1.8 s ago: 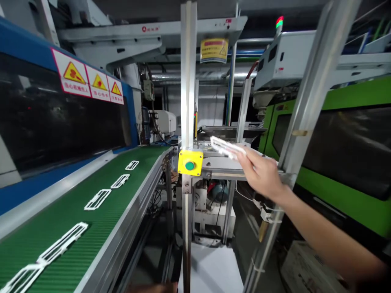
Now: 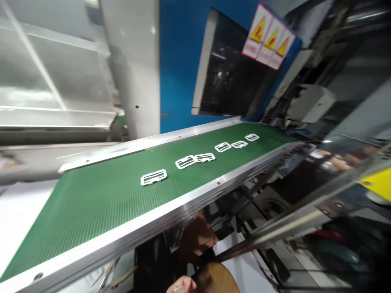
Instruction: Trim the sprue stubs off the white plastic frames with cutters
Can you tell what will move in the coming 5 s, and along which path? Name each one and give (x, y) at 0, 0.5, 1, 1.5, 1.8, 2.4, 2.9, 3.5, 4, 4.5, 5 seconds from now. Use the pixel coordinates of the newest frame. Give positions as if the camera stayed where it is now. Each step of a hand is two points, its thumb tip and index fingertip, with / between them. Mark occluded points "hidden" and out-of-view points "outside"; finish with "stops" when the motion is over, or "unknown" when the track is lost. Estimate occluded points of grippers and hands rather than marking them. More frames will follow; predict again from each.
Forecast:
white plastic frame: (153, 177) (160, 174) outside outside outside outside outside outside outside outside outside
cutters with tan handles: hidden hidden hidden outside (110, 292) outside outside outside outside outside outside

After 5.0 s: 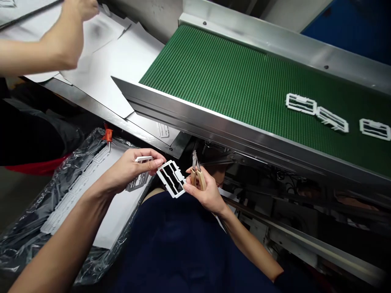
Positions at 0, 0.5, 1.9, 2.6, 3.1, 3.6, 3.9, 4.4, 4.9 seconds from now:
white plastic frame stack: (139, 175) (158, 171) (164, 196) (165, 204) (176, 200) (176, 202) (177, 201) hidden hidden
white plastic frame: (172, 179) (177, 190) (175, 220) (171, 201) (180, 200) (180, 202) (181, 201) hidden hidden
cutters with tan handles: (196, 170) (196, 177) (196, 204) (212, 184) (213, 195) (212, 195) (215, 195) (261, 194) (335, 264)
left hand: (166, 162)/(165, 162) (176, 178)/(172, 181) (175, 201)/(169, 208) (181, 187)/(187, 186) (185, 177)/(197, 186) (187, 181)/(198, 193) (188, 180)/(198, 190) (254, 179)/(251, 175) (310, 202)/(297, 196)
right hand: (185, 186)/(188, 174) (187, 195)/(187, 182) (213, 204)/(207, 200) (207, 192)/(208, 185) (214, 199)/(211, 187) (217, 201)/(211, 190) (219, 199)/(214, 193) (252, 199)/(259, 188) (318, 258)/(326, 254)

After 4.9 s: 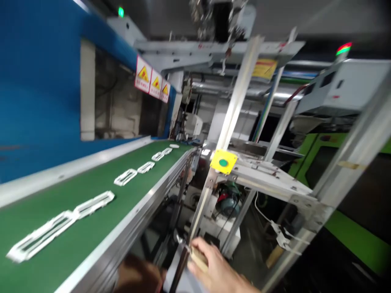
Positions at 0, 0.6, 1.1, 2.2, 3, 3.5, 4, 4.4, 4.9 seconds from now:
white plastic frame: (42, 236) (42, 236) (42, 236) (42, 236) (42, 236) (18, 249) outside outside outside
cutters with tan handles: (192, 253) (167, 270) (176, 257) hidden (210, 183) (2, 246) outside outside outside
left hand: (156, 251)/(156, 249) outside outside unknown
right hand: (190, 268)/(189, 254) outside/(160, 279) (164, 284)/(168, 265) unknown

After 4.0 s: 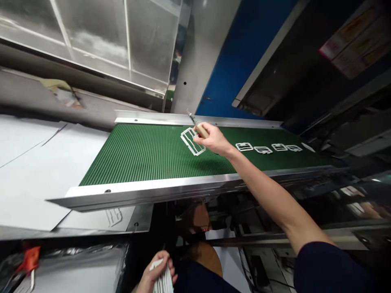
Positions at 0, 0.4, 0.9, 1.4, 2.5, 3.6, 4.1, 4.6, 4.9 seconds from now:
white plastic frame stack: (162, 278) outside (147, 290) outside outside (163, 283) outside (169, 285) (169, 285)
white plastic frame: (193, 141) (184, 255) (185, 278) outside outside outside outside (175, 285) (176, 286)
cutters with tan handles: (198, 127) (189, 228) (188, 246) (187, 263) (199, 286) (207, 258) (205, 248) (204, 255) (204, 255)
left hand: (171, 254)/(167, 259) (160, 256)/(163, 247) (171, 263)/(167, 276) (167, 286)/outside (173, 282)/outside (180, 279)/(179, 281) (181, 272)/(187, 260) (175, 257)/(187, 252) (174, 260)/(187, 254)
right hand: (196, 140)/(194, 133) (185, 251)/(182, 236) (188, 270)/(183, 254) outside/(180, 274) outside/(198, 276) (220, 262)/(218, 264) (205, 259)/(201, 248) (212, 261)/(203, 246) (211, 259)/(204, 248)

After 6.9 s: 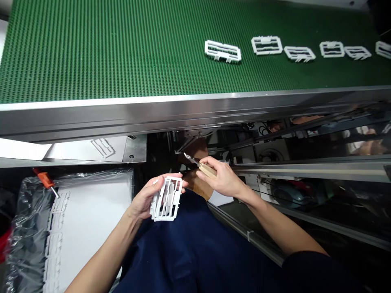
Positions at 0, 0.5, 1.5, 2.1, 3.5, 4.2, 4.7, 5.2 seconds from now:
white plastic frame stack: (161, 200) (165, 196) (158, 183) (159, 183) (164, 185) (148, 198) (139, 207) (151, 198)
white plastic frame: (169, 198) (172, 191) (182, 173) (184, 173) hidden hidden hidden hidden
white plastic frame: (222, 51) (222, 51) (222, 51) (222, 51) (222, 51) (197, 48) (170, 183) (173, 173)
cutters with tan handles: (200, 166) (187, 156) (199, 166) (201, 164) (181, 172) (227, 13) (192, 159) (196, 154)
left hand: (166, 177)/(181, 176) (168, 171)/(182, 171) (157, 157)/(167, 156) (160, 157)/(169, 158) (165, 166)/(171, 165) (154, 168)/(160, 172) (162, 182)/(161, 185) (165, 175)/(162, 176)
right hand: (200, 173)/(201, 168) (185, 164)/(184, 155) (190, 179)/(193, 171) (192, 179)/(194, 170) (178, 186)/(179, 171) (214, 65)/(216, 30) (182, 180)/(180, 159) (184, 169)/(188, 159)

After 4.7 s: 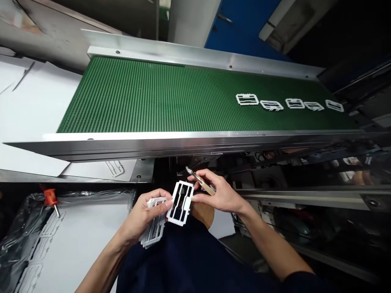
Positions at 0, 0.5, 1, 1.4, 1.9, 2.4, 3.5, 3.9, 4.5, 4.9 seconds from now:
white plastic frame stack: (153, 225) (162, 217) (156, 205) (157, 201) (162, 205) (154, 226) (156, 225) (153, 220) (155, 218) (160, 223)
white plastic frame: (180, 203) (182, 194) (183, 204) (184, 209) (181, 216) (169, 241) (170, 242) (167, 237) (184, 206) (163, 217)
cutters with tan handles: (201, 181) (203, 178) (198, 184) (194, 186) (191, 192) (180, 212) (187, 216) (181, 204) (187, 192) (168, 200)
left hand: (174, 201)/(172, 204) (176, 195)/(172, 196) (175, 188)/(175, 188) (179, 193)/(175, 199) (179, 197)/(177, 202) (169, 221)/(169, 226) (168, 219)/(166, 228) (166, 214)/(164, 222) (163, 196)/(166, 193) (159, 196)/(167, 200)
right hand: (192, 200)/(191, 181) (193, 190)/(195, 181) (189, 199)/(191, 188) (189, 202)/(188, 192) (187, 210)/(185, 200) (178, 228)/(174, 215) (198, 215)/(195, 216) (180, 222)/(178, 212) (182, 202)/(185, 194) (163, 216)/(162, 205)

